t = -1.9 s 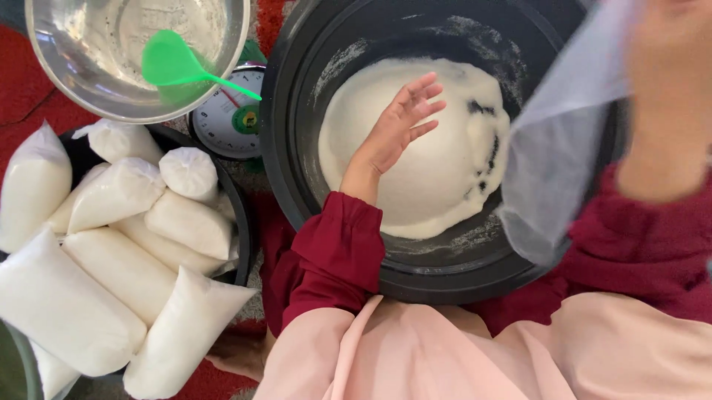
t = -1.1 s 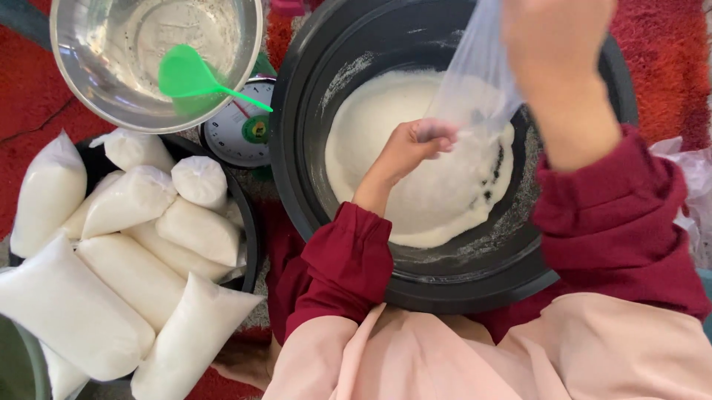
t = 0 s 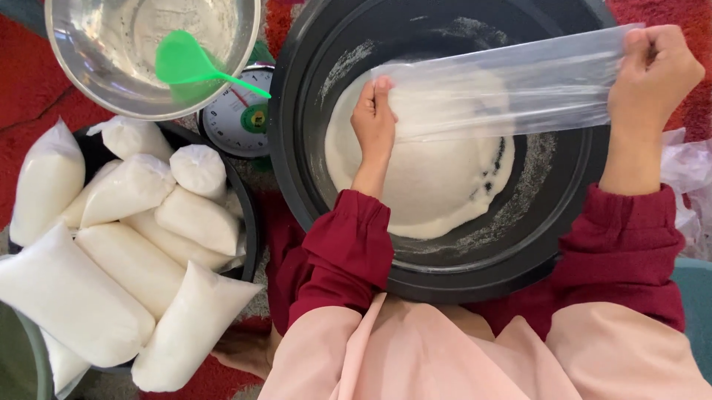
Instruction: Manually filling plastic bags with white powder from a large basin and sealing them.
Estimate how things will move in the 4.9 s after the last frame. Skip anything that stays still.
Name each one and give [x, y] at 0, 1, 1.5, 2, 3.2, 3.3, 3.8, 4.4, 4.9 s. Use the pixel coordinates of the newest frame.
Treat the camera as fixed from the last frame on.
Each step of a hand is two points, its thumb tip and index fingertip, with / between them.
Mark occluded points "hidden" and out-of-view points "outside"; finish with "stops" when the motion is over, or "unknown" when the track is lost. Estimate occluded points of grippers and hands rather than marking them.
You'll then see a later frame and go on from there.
empty clear plastic bag: [501, 89] [647, 84] [654, 193] [639, 187] stops
plastic bag of white powder: [76, 298] [76, 298] [76, 298] [76, 298] [48, 286] [49, 287] [87, 281] [414, 159] [436, 137]
left hand: [381, 84]/[394, 87] [423, 98]/[426, 111] [421, 108]/[423, 107] [417, 112]/[420, 98] [97, 287]/outside [90, 290]/outside [74, 333]/[68, 288] [388, 130]/[415, 143] [399, 124]/[407, 146]
right hand: [639, 36]/[637, 46] [685, 193]/[693, 176] [702, 229]/[693, 221] [629, 95]/[626, 85] [489, 95]/[515, 72] [492, 95]/[517, 72] [490, 95]/[515, 70] [418, 194]/[430, 108] [420, 157]/[443, 102]

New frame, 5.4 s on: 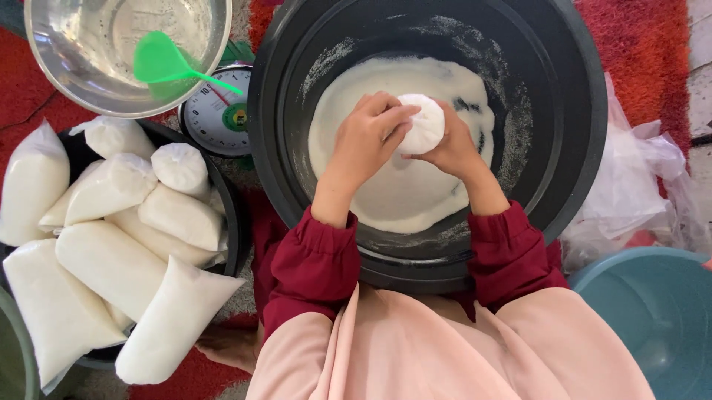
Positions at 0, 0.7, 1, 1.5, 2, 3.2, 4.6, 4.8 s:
plastic bag of white powder: [416, 128] [406, 136] [403, 139] [399, 141] [407, 143] [409, 148] [405, 140] [406, 138]
left hand: [408, 121]/[414, 119] [391, 134]/[397, 127] [386, 123]/[390, 125] [385, 114]/[391, 116] [407, 129]/[412, 123] [410, 140]/[420, 128] [405, 125]/[403, 133] [407, 126]/[403, 134]
right hand: [397, 156]/[419, 103] [400, 168]/[407, 116] [402, 168]/[404, 116] [399, 135]/[402, 120] [428, 119]/[424, 117] [425, 134]/[425, 136] [418, 130]/[417, 114] [422, 131]/[426, 120]

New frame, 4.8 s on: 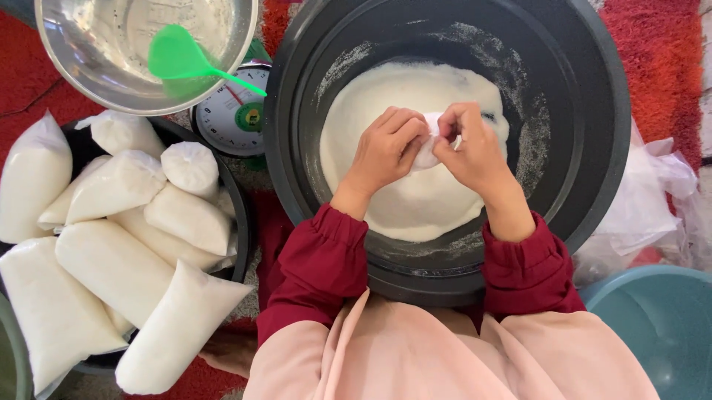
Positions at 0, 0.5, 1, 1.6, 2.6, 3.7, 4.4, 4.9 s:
left hand: [427, 132]/[422, 141] [426, 130]/[421, 139] [427, 131]/[425, 139] [430, 129]/[430, 127] [429, 132]/[435, 129] [425, 127]/[427, 129] [427, 130]/[427, 133] [417, 120]/[421, 125]

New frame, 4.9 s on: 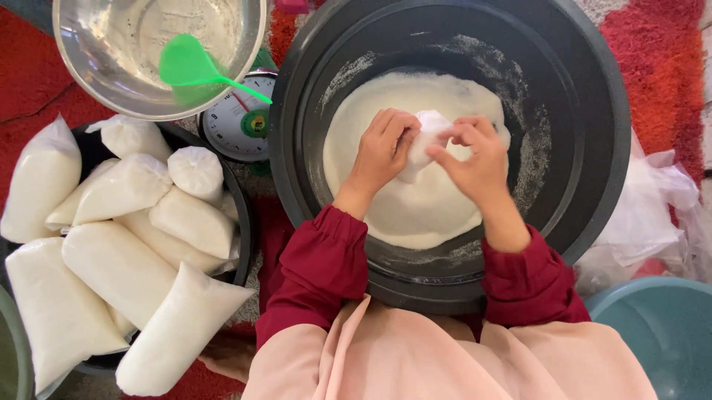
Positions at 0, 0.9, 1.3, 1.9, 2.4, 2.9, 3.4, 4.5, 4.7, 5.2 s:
left hand: [416, 125]/[420, 129] [414, 122]/[421, 117] [412, 118]/[419, 111] [427, 136]/[428, 129] [417, 134]/[400, 93] [399, 119]/[405, 88] [423, 136]/[427, 135] [426, 141]/[431, 125] [424, 134]/[429, 129] [434, 157]/[439, 118]
right hand: [427, 143]/[442, 134] [428, 140]/[434, 138] [416, 149]/[429, 139] [425, 152]/[437, 132] [440, 140]/[447, 143] [438, 143]/[457, 146] [476, 126]/[483, 137] [481, 132]/[461, 144] [480, 134]/[455, 123] [469, 132]/[475, 100]

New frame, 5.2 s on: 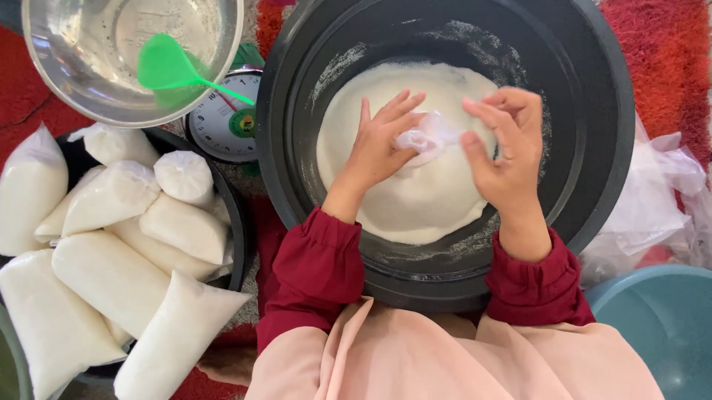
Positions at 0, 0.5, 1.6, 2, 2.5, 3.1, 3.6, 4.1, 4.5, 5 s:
plastic bag of white powder: [424, 142] [425, 140] [402, 117] [426, 107] [466, 112] [491, 110] [500, 109] [507, 109] stops
left hand: [426, 153]/[430, 113] [433, 149]/[434, 120] [385, 92]/[407, 94] [344, 93]/[380, 93] [357, 126]/[387, 100] [365, 133]/[398, 104] [368, 132]/[402, 103] [372, 132]/[404, 104] stops
right hand: [461, 128]/[465, 94] [443, 112]/[445, 117] [460, 126]/[438, 165] [502, 101]/[442, 86] [546, 98]/[516, 90] [568, 95]/[547, 88] [572, 106]/[571, 85] [579, 108]/[578, 86] stops

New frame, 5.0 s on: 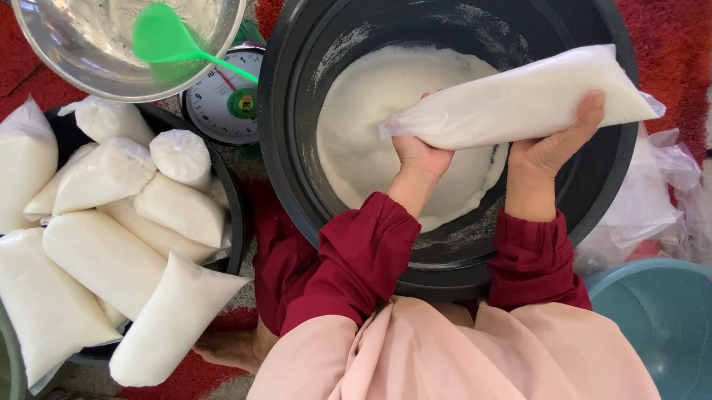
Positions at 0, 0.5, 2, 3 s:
left hand: [378, 117]/[413, 90] [383, 116]/[416, 91] [393, 117]/[424, 94] [398, 116]/[427, 95]
right hand: [596, 106]/[592, 79] [601, 108]/[599, 82] [611, 112]/[619, 78] [624, 111]/[623, 74]

